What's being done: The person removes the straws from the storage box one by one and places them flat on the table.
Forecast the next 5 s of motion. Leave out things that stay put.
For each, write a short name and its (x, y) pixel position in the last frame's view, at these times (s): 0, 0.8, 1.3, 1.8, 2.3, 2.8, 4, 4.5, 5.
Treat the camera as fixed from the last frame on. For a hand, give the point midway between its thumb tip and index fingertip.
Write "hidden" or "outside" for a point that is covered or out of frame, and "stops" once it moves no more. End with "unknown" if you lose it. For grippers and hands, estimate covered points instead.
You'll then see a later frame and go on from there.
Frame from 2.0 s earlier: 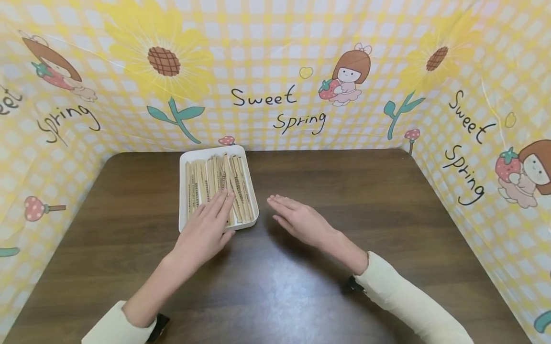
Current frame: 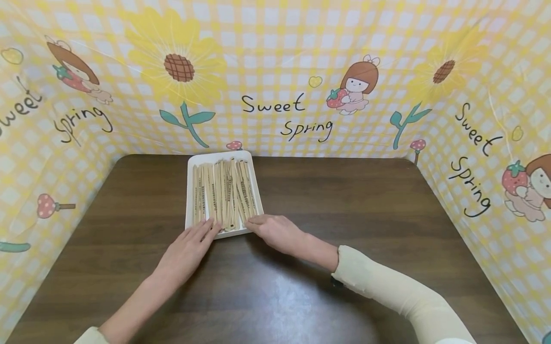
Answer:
white plastic storage tray: (224, 194) (230, 196) (242, 198) (254, 199) (262, 200) (271, 201) (291, 202) stops
left hand: (204, 233) (211, 236) (220, 236) (233, 237) (241, 238) (250, 239) (270, 239) (263, 239) (258, 239)
right hand: (244, 225) (250, 228) (259, 230) (271, 233) (279, 235) (288, 237) (306, 239) stops

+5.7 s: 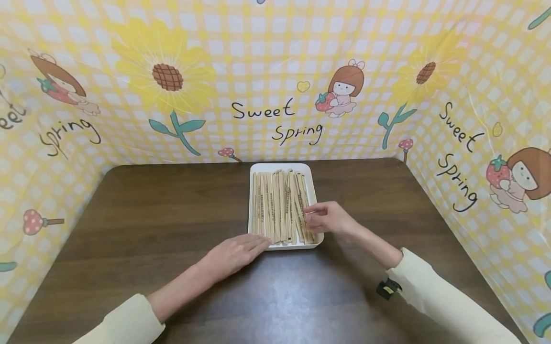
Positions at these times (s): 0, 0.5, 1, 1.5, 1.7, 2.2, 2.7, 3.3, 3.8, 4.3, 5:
brown paper-wrapped straw: hidden hidden (299, 207) (298, 207) (298, 207) (297, 208) (298, 206) (310, 198) (326, 200) (338, 208) (340, 211)
right hand: (296, 214) (290, 201) (287, 193) (282, 193) (280, 194) (280, 194) (281, 192) (299, 185) (313, 186) (326, 195) (328, 199)

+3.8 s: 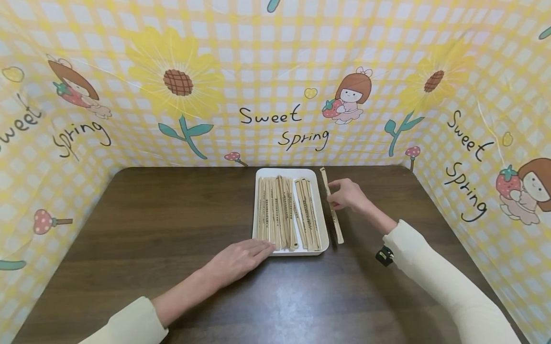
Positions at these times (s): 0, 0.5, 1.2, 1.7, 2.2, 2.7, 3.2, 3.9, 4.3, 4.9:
brown paper-wrapped straw: (331, 205) (344, 214) (346, 217) (347, 217) (346, 217) stops
right hand: (319, 192) (332, 201) (333, 205) (335, 206) (335, 205) (323, 194) (304, 189) (290, 195) (285, 196) (280, 199)

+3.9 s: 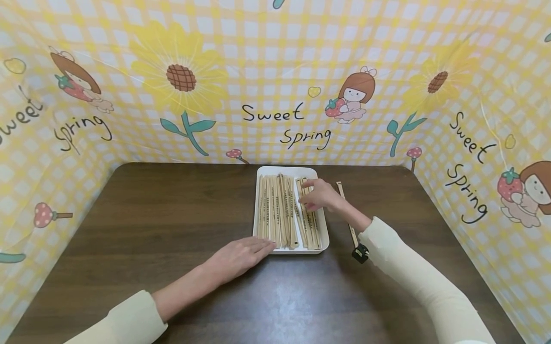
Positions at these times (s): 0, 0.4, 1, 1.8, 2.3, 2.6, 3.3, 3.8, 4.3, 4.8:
brown paper-wrapped straw: hidden (293, 211) (293, 210) (297, 209) (308, 205) (315, 203) (333, 204) (346, 210) (351, 211) (353, 215)
right hand: (291, 193) (287, 195) (281, 197) (286, 194) (296, 189) (303, 188) (322, 189) (334, 193) (339, 197) (340, 199)

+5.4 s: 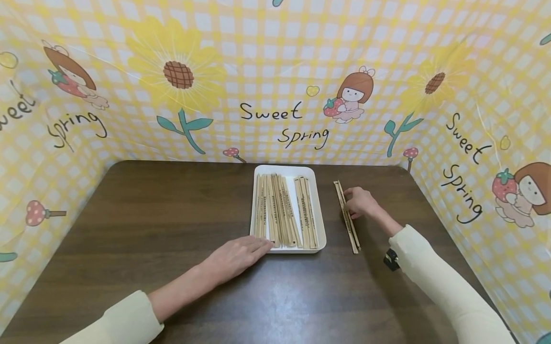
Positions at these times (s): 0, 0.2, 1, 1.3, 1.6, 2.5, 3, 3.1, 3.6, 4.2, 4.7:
right hand: (335, 199) (336, 199) (335, 195) (323, 190) (312, 187) (294, 193) (291, 197) (290, 197) (287, 197) (289, 204) (289, 193)

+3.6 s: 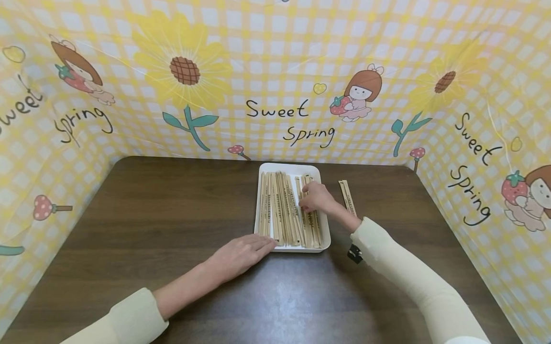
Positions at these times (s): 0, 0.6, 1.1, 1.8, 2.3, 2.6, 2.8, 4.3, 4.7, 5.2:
brown paper-wrapped straw: (303, 210) (300, 209) (304, 206) (324, 203) (337, 204) (344, 208) (350, 211) (358, 214) stops
right hand: (291, 196) (293, 203) (294, 192) (312, 186) (323, 188) (331, 190) (336, 191) (345, 199) (345, 200) (332, 193)

